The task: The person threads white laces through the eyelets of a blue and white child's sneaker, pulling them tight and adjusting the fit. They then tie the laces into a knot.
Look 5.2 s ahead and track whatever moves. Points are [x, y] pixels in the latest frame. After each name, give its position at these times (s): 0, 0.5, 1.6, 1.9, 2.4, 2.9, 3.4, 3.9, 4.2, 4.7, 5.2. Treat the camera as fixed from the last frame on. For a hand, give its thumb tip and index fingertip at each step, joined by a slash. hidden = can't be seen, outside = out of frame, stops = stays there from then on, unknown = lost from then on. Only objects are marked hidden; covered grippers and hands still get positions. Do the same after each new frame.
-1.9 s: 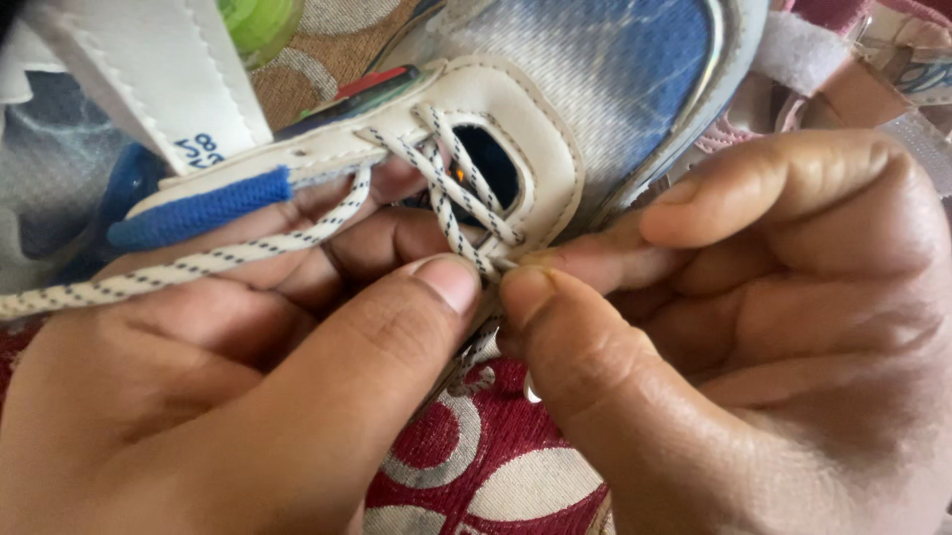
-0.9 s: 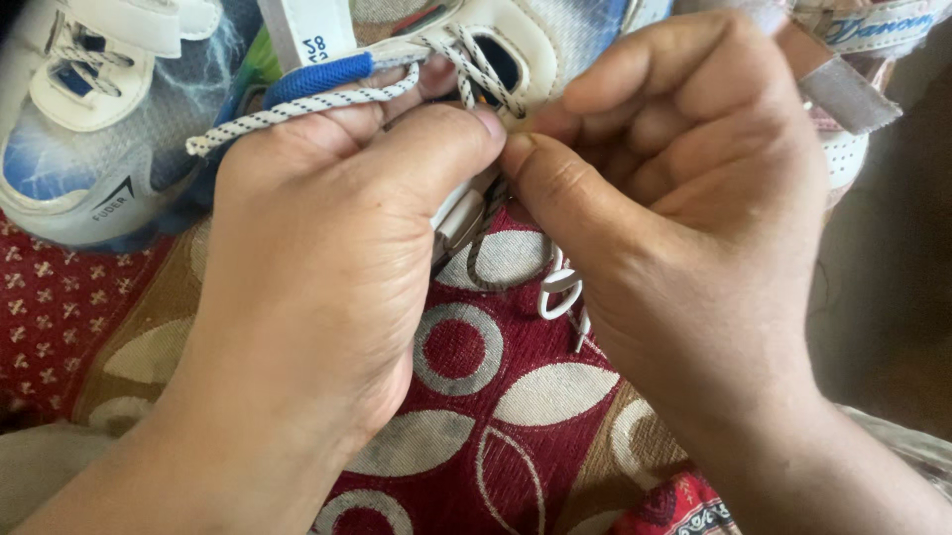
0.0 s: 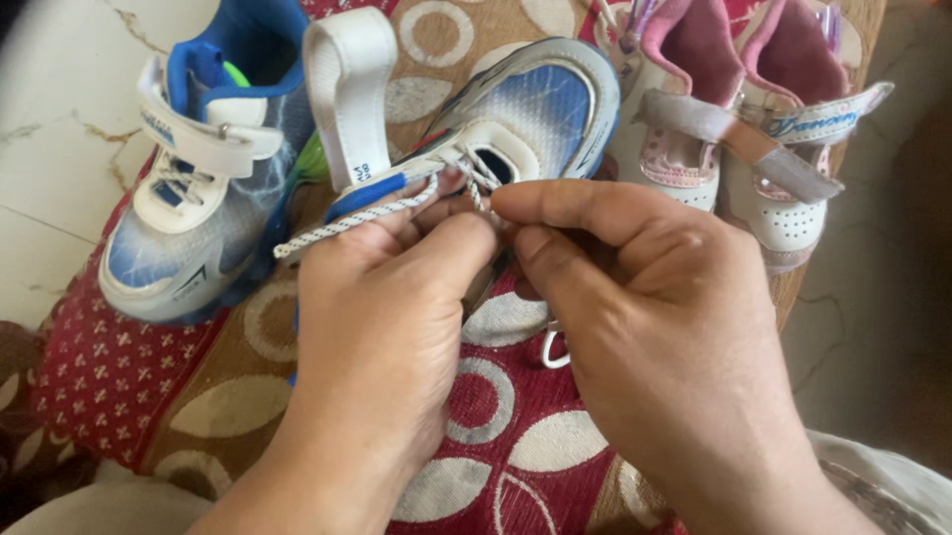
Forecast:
plain white shoelace: [555, 342] [557, 326] [553, 322] [547, 333] [541, 338] [581, 269] [584, 270] [545, 347] [563, 320] stops
white lace with black speckles: [464, 166] [457, 161] [464, 164] [463, 162] [460, 163] [461, 164] [460, 161] [465, 164] [463, 170] [469, 172] [481, 184]
left hand: [488, 224]/[506, 203] [478, 218]/[494, 185] [472, 220]/[491, 188] [461, 210]/[486, 175] [464, 203]/[485, 168] [478, 222]/[488, 199] [482, 220]/[494, 220] [478, 243]/[497, 179] [484, 238]/[494, 216] [494, 244]/[509, 230] [505, 256]/[514, 230]
right hand: [533, 237]/[507, 213] [533, 215]/[525, 194] [525, 218]/[550, 174] [521, 218]/[552, 179] [519, 219]/[542, 189] [509, 211]/[533, 198] [510, 219]/[542, 153] [513, 222]/[544, 158] [523, 229]/[556, 167] [543, 209]/[571, 184] [543, 229]/[579, 201]

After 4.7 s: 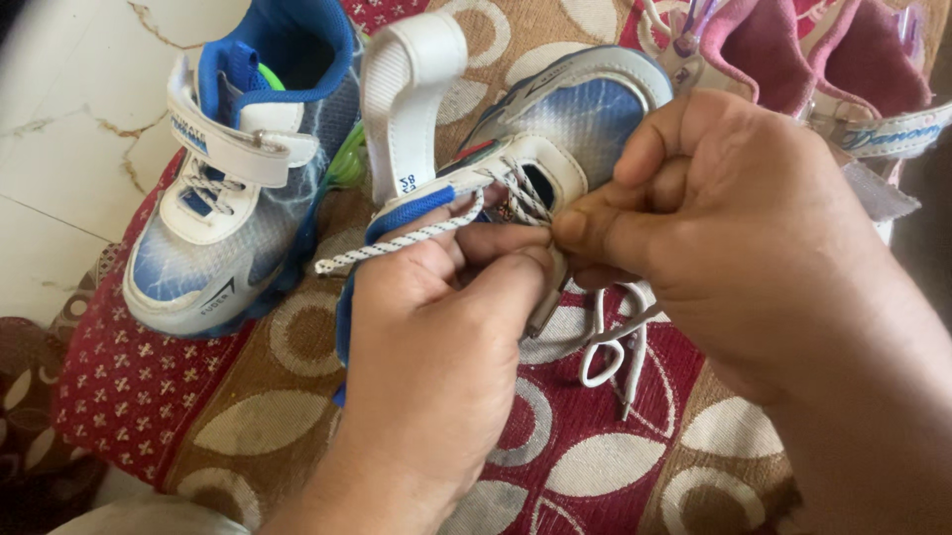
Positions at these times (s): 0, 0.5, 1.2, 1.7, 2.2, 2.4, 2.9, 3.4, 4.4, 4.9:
blue and white child's sneaker: [518, 187] [524, 195] [524, 211] [524, 204] [526, 202] [526, 203] [524, 207] [527, 206] [526, 215] [525, 207]
plain white shoelace: [607, 339] [613, 339] [607, 348] [608, 345] [609, 345] [608, 346] [609, 349] [608, 349] [603, 352] [593, 374]
white lace with black speckles: [513, 186] [524, 198] stops
left hand: [539, 263]/[554, 248] [549, 275]/[557, 247] [543, 244]/[560, 225] [542, 231]/[562, 217] [539, 231]/[564, 220] [534, 242]/[557, 235] [541, 242]/[564, 221] [529, 249]/[547, 255] [490, 235]/[530, 222] [537, 282]/[542, 231]
right hand: [586, 223]/[618, 197] [584, 244]/[625, 215] [585, 268]/[602, 232] [588, 249]/[613, 219] [587, 256]/[611, 234] [585, 253]/[612, 229] [588, 257]/[621, 226] [582, 256]/[614, 224] [575, 252]/[603, 186] [566, 264]/[607, 165]

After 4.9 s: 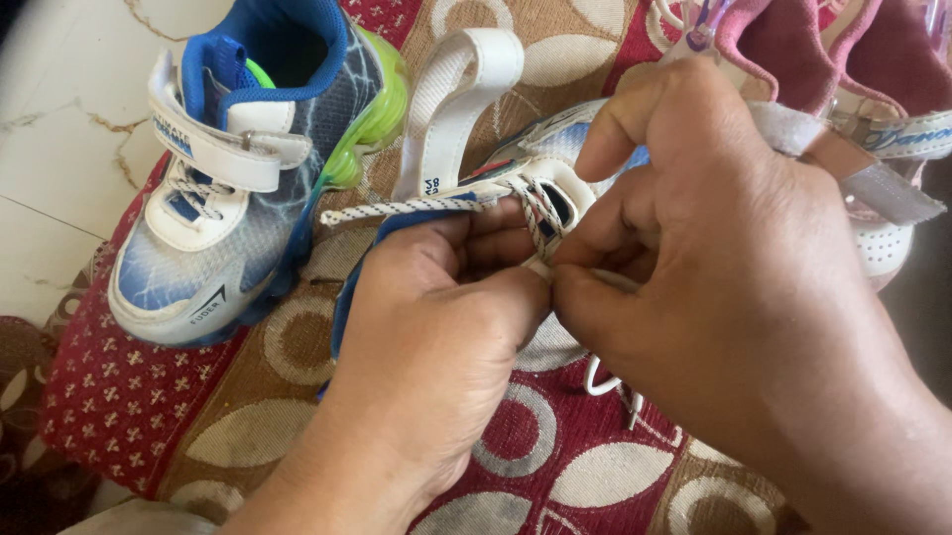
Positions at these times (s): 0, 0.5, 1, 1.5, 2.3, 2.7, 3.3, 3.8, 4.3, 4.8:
plain white shoelace: [602, 380] [598, 380] [613, 353] stops
left hand: [541, 282]/[547, 228] [541, 279]/[556, 223] [526, 260]/[546, 229] [527, 256]/[552, 225] [547, 266]/[553, 233] [539, 265]/[558, 253] [534, 242]/[559, 218] [528, 256]/[546, 246] [531, 263]/[557, 242] [539, 269]/[557, 247]
right hand: [573, 263]/[619, 158] [568, 254]/[624, 180] [562, 261]/[603, 169] [567, 249]/[619, 201] [580, 254]/[630, 211] [582, 270]/[620, 212] [598, 259]/[634, 192] [587, 254]/[631, 195] [579, 258]/[626, 199] [585, 255]/[640, 201]

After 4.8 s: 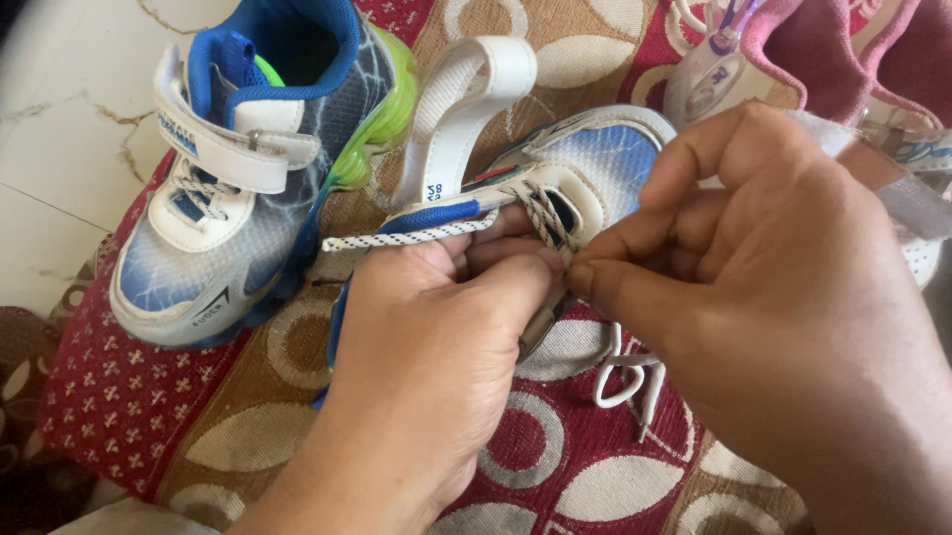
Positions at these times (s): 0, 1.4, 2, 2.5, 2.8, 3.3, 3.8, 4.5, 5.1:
plain white shoelace: [623, 361] [623, 364] [620, 365] [622, 363] [623, 361] [622, 363] [611, 379] [624, 366] [643, 319]
left hand: [547, 274]/[566, 251] [542, 250]/[566, 238] [539, 258]/[567, 236] [539, 267]/[562, 249] stops
right hand: [595, 260]/[654, 204] [595, 257]/[651, 208] [592, 264]/[640, 204] [599, 258]/[653, 203] [600, 250]/[661, 198] [592, 255]/[653, 200] [589, 265]/[639, 201] [592, 250]/[654, 211] [580, 275]/[635, 224]

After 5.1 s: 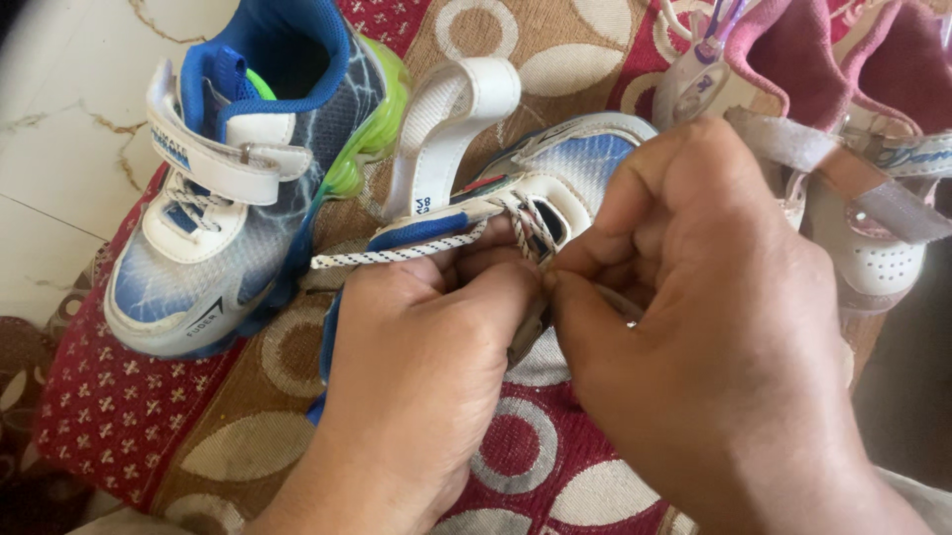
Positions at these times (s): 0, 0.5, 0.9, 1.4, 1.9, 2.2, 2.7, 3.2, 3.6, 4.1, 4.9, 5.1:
blue and white child's sneaker: [521, 215] [508, 214] [506, 214] [523, 233] [533, 246] [551, 254] [557, 249] [528, 224] [497, 184] [506, 185] [508, 184] [490, 231]
plain white shoelace: [629, 322] [625, 317] [629, 346] [634, 379] [623, 388] [624, 401] [648, 406] [631, 381] [638, 376] [637, 362] [624, 370] [623, 376]
white lace with black speckles: [521, 218] [521, 223] [521, 225] [529, 230] [524, 242] [539, 247] [556, 260] [532, 228] [505, 186] [503, 177] [500, 178] [487, 223]
left hand: [525, 272]/[541, 256] [541, 290]/[552, 274] [533, 294]/[535, 263] [534, 295]/[547, 259] [543, 272]/[579, 270] [557, 282]/[569, 290] [571, 307]/[540, 320] [569, 262]/[549, 307] [536, 218]/[558, 227] [520, 219]/[551, 206] [522, 229]/[551, 216] [501, 235]/[521, 214]
right hand: [567, 279]/[620, 230] [580, 284]/[600, 229] [575, 295]/[600, 229] [574, 291]/[625, 216] [564, 277]/[616, 235] [584, 317]/[609, 312] [647, 293]/[636, 259] [631, 224]/[633, 196] [647, 185]/[653, 206] [641, 206]/[614, 171] [628, 224]/[606, 198] [586, 239]/[553, 213]

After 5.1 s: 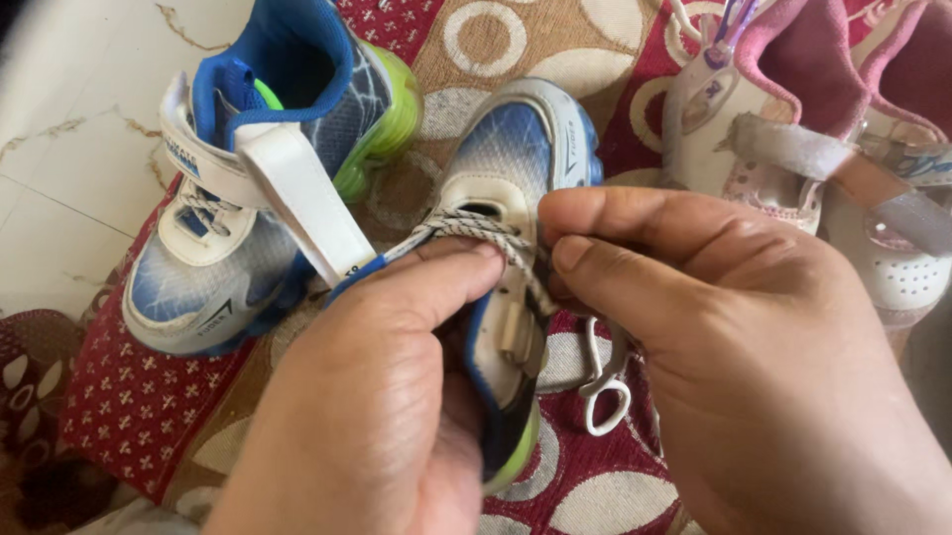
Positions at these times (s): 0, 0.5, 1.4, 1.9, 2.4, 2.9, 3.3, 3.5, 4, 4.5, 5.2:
blue and white child's sneaker: [479, 235] [471, 160] [464, 192] [471, 176] [483, 178] [488, 170] [497, 172] stops
plain white shoelace: [607, 379] [600, 381] [609, 414] [604, 388] [612, 388] [614, 384] [621, 380] [622, 369] [634, 369] stops
white lace with black speckles: [476, 227] [478, 155] [481, 187] [484, 172] [500, 173] [503, 173] [510, 175] [509, 176] [502, 180] [497, 175] [497, 186]
left hand: [489, 239]/[509, 219] [486, 202]/[500, 184] [461, 229]/[483, 200] [461, 234]/[492, 180] [488, 209]/[509, 193] [506, 220]/[514, 194] [508, 229]/[524, 199] [507, 228]/[527, 197] [504, 217]/[523, 188] [505, 230]/[527, 215] [516, 228]/[539, 213]
right hand: [571, 244]/[542, 217] [553, 204]/[554, 171] [548, 219]/[552, 174] [581, 228]/[571, 204] [572, 245]/[589, 237] [581, 244]/[593, 247] [590, 238]/[602, 235] [614, 231]/[616, 210] [593, 222]/[573, 192] [588, 222]/[564, 160] [590, 230]/[538, 195]

